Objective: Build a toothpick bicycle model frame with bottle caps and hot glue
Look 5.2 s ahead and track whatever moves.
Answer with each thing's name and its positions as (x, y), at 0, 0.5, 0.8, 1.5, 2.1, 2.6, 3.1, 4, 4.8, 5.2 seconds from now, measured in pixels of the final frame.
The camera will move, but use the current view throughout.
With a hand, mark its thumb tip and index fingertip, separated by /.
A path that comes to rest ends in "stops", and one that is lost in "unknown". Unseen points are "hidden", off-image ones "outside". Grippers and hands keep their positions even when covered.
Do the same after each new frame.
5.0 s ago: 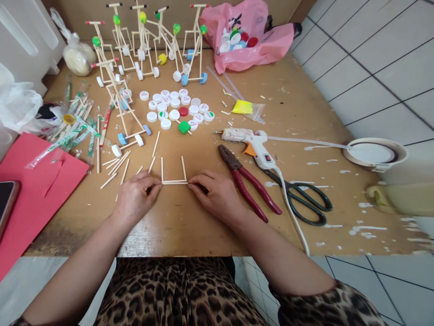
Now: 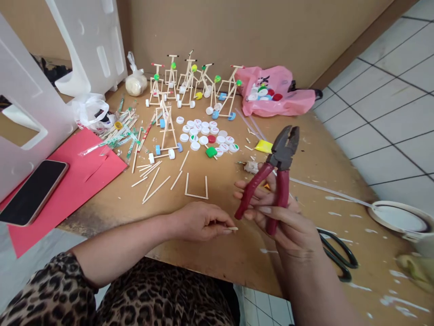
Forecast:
red-handled pliers: (275, 172) (255, 173) (255, 174) (243, 189) (233, 196) (231, 196) (230, 197) (246, 189) (258, 202) (299, 229)
wooden stick: (229, 228) (234, 224) (233, 216) (213, 183) (214, 184) (209, 186) hidden hidden (227, 219) (216, 192)
left hand: (232, 232)/(235, 237) (236, 226)/(240, 233) (232, 217)/(240, 222) (220, 184)/(219, 187) (220, 185)/(218, 189) (226, 187)/(221, 192) (228, 194)/(221, 203) (235, 217)/(207, 221) (233, 216)/(226, 229) (227, 207)/(220, 207)
right hand: (256, 202)/(251, 164) (243, 201)/(240, 170) (241, 203)/(237, 173) (239, 217)/(225, 186) (247, 228)/(224, 186) (248, 220)/(231, 184) (253, 216)/(239, 183) (255, 199)/(249, 188) (258, 205)/(255, 196) (212, 193)/(201, 193)

